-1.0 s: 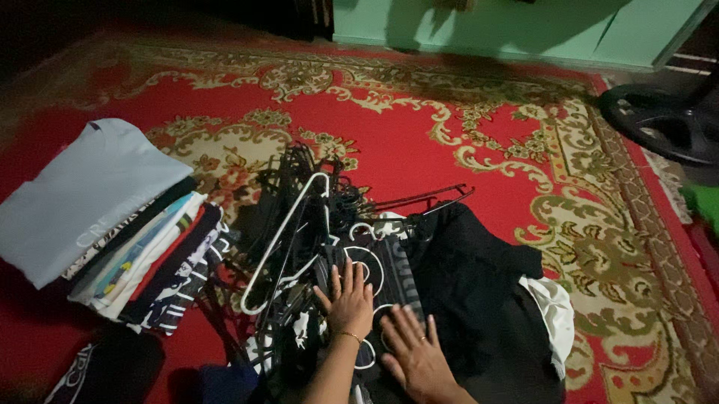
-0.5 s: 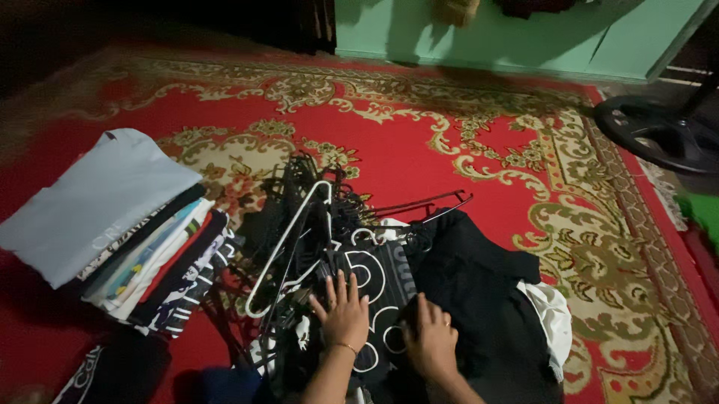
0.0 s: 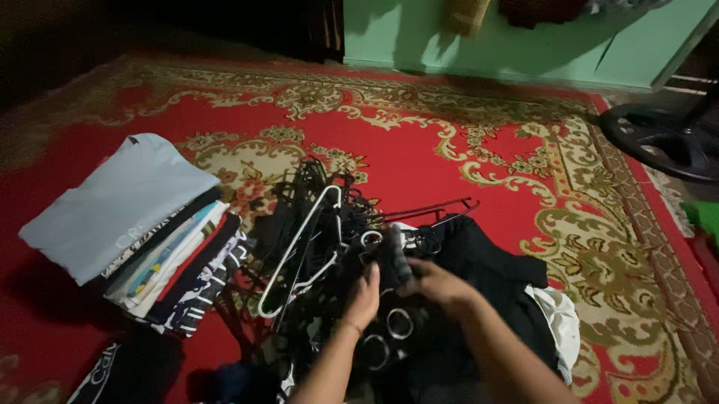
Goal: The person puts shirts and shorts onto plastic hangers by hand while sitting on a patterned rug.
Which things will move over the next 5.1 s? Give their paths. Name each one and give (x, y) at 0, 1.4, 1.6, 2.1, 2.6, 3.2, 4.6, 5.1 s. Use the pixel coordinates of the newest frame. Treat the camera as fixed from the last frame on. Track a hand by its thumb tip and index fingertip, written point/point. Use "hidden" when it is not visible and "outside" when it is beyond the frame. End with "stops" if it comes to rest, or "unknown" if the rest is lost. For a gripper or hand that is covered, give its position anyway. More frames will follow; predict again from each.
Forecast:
dark gray printed T-shirt: (391, 301) (401, 304) (403, 302) (402, 304) (400, 306) (407, 305) (411, 310) (406, 312)
left hand: (377, 266)/(376, 271) (350, 311)/(336, 317) (348, 310)/(340, 318) (338, 315)/(332, 322) (336, 322)/(337, 311) (451, 274)/(446, 260) (370, 290)/(357, 270) (430, 301)/(424, 283)
right hand: (401, 293)/(392, 271) (431, 341)/(435, 315) (388, 292)/(393, 284) (358, 251)/(362, 246) (355, 259)/(360, 244) (466, 334)/(478, 340) (465, 282)/(465, 266) (474, 356)/(477, 353)

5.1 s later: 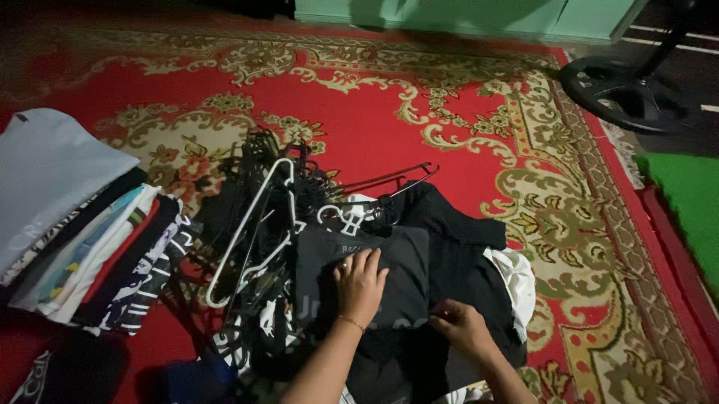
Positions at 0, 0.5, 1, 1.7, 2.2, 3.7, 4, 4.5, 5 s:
dark gray printed T-shirt: (364, 283) (362, 285) (366, 285) (364, 282) (366, 277) (374, 299) (364, 298) (371, 297) (371, 291)
left hand: (387, 270)/(380, 252) (393, 259)/(385, 255) (375, 270)/(375, 258) (316, 300)/(297, 281) (306, 300)/(294, 300) (362, 299)/(346, 273) (334, 276)/(318, 253) (333, 298)/(311, 278) (324, 311)/(302, 296)
right hand: (434, 318)/(436, 316) (422, 332)/(432, 326) (425, 321)/(437, 311) (408, 305)/(427, 282) (415, 300)/(419, 298) (385, 320)/(396, 281) (390, 285)/(408, 256) (398, 302)/(412, 269) (419, 327)/(441, 324)

